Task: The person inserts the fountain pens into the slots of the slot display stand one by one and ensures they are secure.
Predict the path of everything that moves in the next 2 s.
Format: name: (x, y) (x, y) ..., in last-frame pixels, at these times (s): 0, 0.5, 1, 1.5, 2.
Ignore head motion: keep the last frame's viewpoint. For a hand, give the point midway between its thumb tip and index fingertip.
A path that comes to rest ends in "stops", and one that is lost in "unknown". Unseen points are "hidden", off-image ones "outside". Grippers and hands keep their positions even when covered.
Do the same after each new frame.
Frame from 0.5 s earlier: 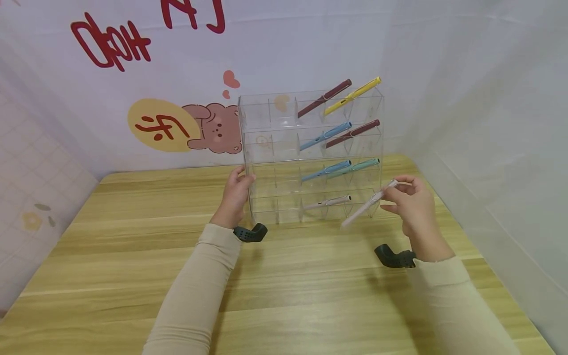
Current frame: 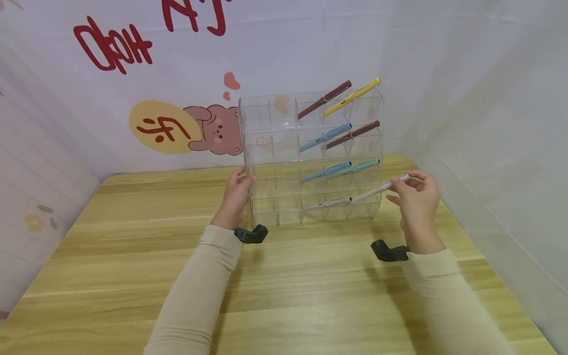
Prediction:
white fountain pen: (381, 188) (367, 190) (357, 196) (354, 199) (354, 201)
right hand: (402, 176) (385, 183) (377, 190) (372, 193) (372, 196)

